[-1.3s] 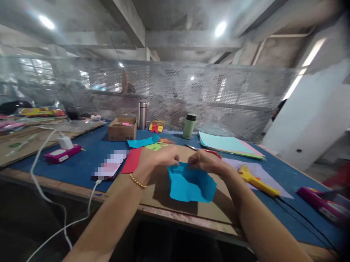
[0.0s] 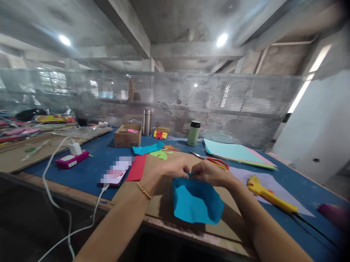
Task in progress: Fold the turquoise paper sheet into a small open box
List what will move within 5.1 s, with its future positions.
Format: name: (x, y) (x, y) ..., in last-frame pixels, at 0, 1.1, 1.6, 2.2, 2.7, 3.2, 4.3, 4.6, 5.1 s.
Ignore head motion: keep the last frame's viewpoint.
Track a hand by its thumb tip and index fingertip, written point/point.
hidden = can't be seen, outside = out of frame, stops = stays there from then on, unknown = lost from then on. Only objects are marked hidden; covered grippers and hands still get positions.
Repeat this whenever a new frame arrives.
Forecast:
turquoise folded paper sheet: (196, 200) (193, 195) (192, 192) (190, 198) (189, 194) (189, 195) (189, 199) (195, 194) (190, 202)
left hand: (185, 177)/(181, 177) (187, 179)/(182, 180) (185, 175)/(181, 176) (188, 178)/(181, 175) (189, 176)/(183, 178) (193, 179)/(184, 179) (188, 180)/(182, 179) (187, 176)/(180, 177) (186, 181)/(182, 181)

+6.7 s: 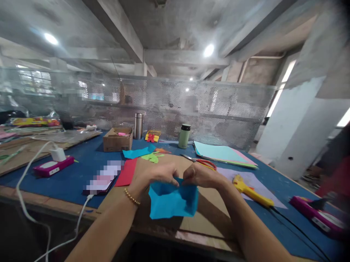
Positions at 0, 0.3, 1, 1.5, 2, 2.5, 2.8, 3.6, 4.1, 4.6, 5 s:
turquoise folded paper sheet: (174, 199) (177, 203) (181, 202) (180, 199) (177, 208) (183, 202) (180, 198) (180, 159) (182, 180) (179, 195) (178, 195)
left hand: (178, 186)/(170, 181) (175, 185)/(170, 182) (173, 184)/(168, 183) (168, 181)/(165, 182) (173, 184)/(169, 182) (170, 182)/(167, 181) (171, 184)/(166, 182) (167, 155)/(165, 159) (172, 167)/(175, 161) (170, 178)/(170, 179) (167, 183)/(168, 181)
right hand: (183, 184)/(191, 187) (184, 184)/(191, 187) (185, 184)/(192, 186) (185, 183)/(193, 185) (182, 185)/(191, 188) (185, 186)/(190, 187) (187, 186)/(193, 187) (200, 146)/(194, 157) (184, 167)/(184, 170) (180, 178)/(181, 179) (197, 190)/(189, 177)

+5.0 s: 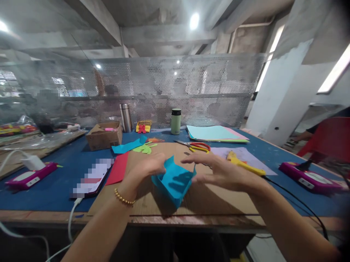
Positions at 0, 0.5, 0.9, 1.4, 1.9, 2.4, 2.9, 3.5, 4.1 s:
turquoise folded paper sheet: (173, 182) (174, 187) (176, 189) (175, 190) (175, 188) (175, 188) (177, 190) stops
right hand: (191, 175)/(182, 163) (194, 181)/(190, 183) (195, 181)/(188, 183) (199, 184)/(189, 187) (194, 166)/(183, 170) (186, 169)/(182, 179) (188, 168)/(181, 178) (187, 157)/(181, 167) (182, 167)/(182, 179)

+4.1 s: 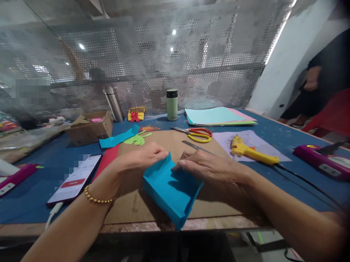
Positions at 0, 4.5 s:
left hand: (169, 155)/(157, 160) (157, 165)/(160, 169)

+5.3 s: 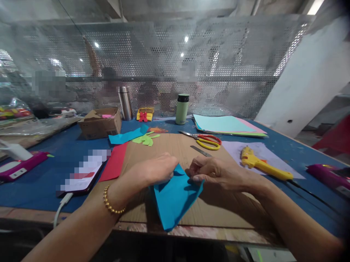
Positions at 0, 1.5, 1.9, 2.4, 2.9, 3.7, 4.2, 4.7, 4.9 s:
turquoise folded paper sheet: (176, 196) (178, 201) (178, 202) (179, 203) (180, 203) (178, 204) (179, 205) (182, 204) (182, 202)
left hand: (171, 171)/(170, 174) (173, 168)/(168, 177) (174, 170)/(168, 178) (176, 174)/(172, 180) (175, 170)/(172, 175) (176, 176)/(175, 179) (177, 176)/(176, 179) (171, 172)/(172, 177) (168, 169)/(169, 175)
right hand: (193, 179)/(199, 188) (192, 187)/(185, 185) (191, 187)/(182, 183) (191, 186)/(181, 183) (191, 187)/(182, 183) (198, 184)/(200, 190) (199, 183)/(198, 190) (215, 196)/(204, 194) (213, 196)/(208, 200)

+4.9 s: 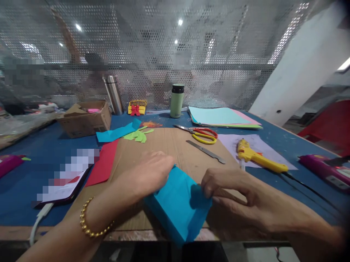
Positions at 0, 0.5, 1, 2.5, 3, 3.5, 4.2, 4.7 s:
turquoise folded paper sheet: (179, 204) (182, 205) (192, 195) (197, 191) stops
left hand: (163, 168)/(165, 173) (171, 173)/(164, 176) (176, 173)/(166, 185) (169, 186)/(165, 181) (171, 186)/(169, 182) (169, 186)/(167, 181) stops
right hand: (213, 199)/(207, 201) (217, 195)/(209, 204) (219, 171)/(209, 179) (201, 148)/(195, 151) (215, 165)/(230, 175) (185, 152)/(189, 158) (174, 163)/(175, 164) (175, 166)/(174, 165)

